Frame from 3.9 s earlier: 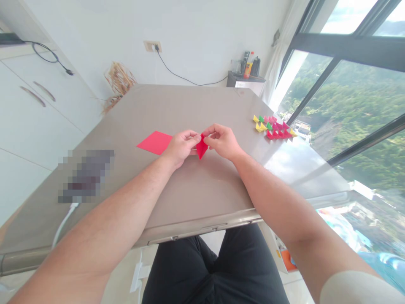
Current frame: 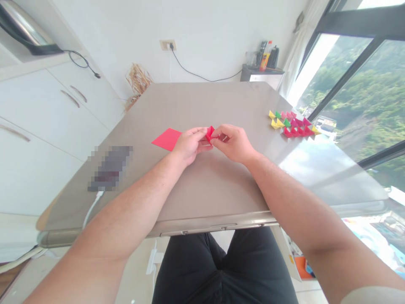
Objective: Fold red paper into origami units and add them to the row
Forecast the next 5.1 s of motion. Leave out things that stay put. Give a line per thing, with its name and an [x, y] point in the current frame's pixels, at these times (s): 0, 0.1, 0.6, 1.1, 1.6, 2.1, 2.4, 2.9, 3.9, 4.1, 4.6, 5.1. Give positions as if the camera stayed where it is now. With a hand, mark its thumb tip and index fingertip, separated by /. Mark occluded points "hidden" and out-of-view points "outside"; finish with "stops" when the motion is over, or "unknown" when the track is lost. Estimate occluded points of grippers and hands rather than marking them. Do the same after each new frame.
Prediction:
folded red origami paper: [210, 134] [212, 136] [214, 140] [215, 141] [211, 139] [211, 139] [211, 137] [211, 136] [210, 140] stops
left hand: [209, 129]/[211, 131] [210, 131]/[211, 127] [212, 136]/[214, 136] [211, 137]/[214, 136] [209, 138]/[212, 136] [209, 142]/[211, 144] [207, 140]/[210, 144] [209, 138]/[208, 139] [213, 134]/[210, 132] stops

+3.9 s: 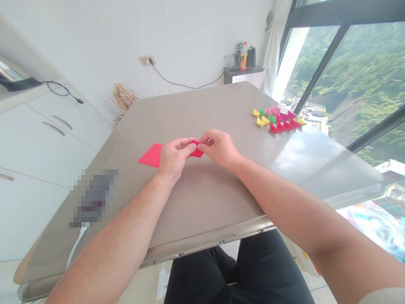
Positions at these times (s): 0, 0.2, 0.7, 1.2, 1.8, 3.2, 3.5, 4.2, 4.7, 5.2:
folded red origami paper: [197, 149] [197, 150] [196, 150] [195, 151] [198, 152] [192, 146] [196, 148] [197, 139] [195, 135] [197, 135]
left hand: [198, 143]/[196, 141] [197, 143]/[196, 141] [197, 142]/[196, 141] [197, 142]/[197, 143] [193, 144]/[195, 147] [186, 137]/[189, 141] [190, 140]/[191, 145] [195, 144]/[193, 147] [193, 140]/[190, 144] [194, 140]/[193, 143]

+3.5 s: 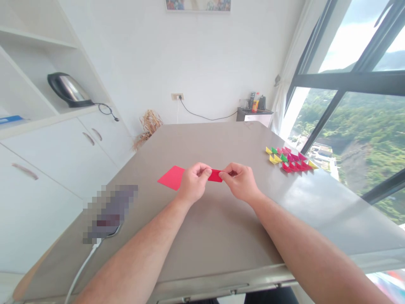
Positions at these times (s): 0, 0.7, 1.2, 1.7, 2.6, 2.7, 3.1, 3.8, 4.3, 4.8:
folded red origami paper: [215, 176] [217, 168] [216, 164] [218, 164] [214, 168] [213, 169] [211, 169] [212, 174] stops
left hand: [212, 168]/[211, 173] [214, 172]/[212, 174] [213, 168]/[210, 171] [215, 169]/[213, 171] [218, 171]/[218, 167] [218, 171]/[218, 169] [217, 170]/[216, 169] [218, 171]/[216, 171] [218, 170]/[214, 172] [217, 174]/[215, 175]

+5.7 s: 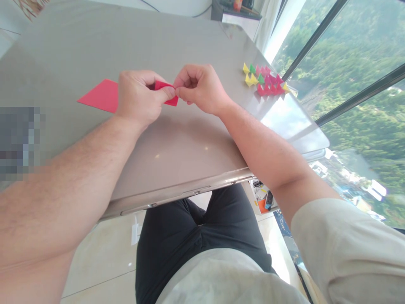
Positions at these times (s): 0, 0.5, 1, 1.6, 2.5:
folded red origami paper: [168, 93] [162, 87] [157, 80] stops
left hand: [174, 91]/[172, 91] [170, 86]/[169, 86] [165, 73]/[161, 77] [164, 68]/[159, 73] [165, 70]/[160, 72]
right hand: [173, 92]/[178, 92] [170, 89]/[180, 95] [168, 87]/[173, 93] [162, 81]/[174, 92] [160, 77]/[175, 90]

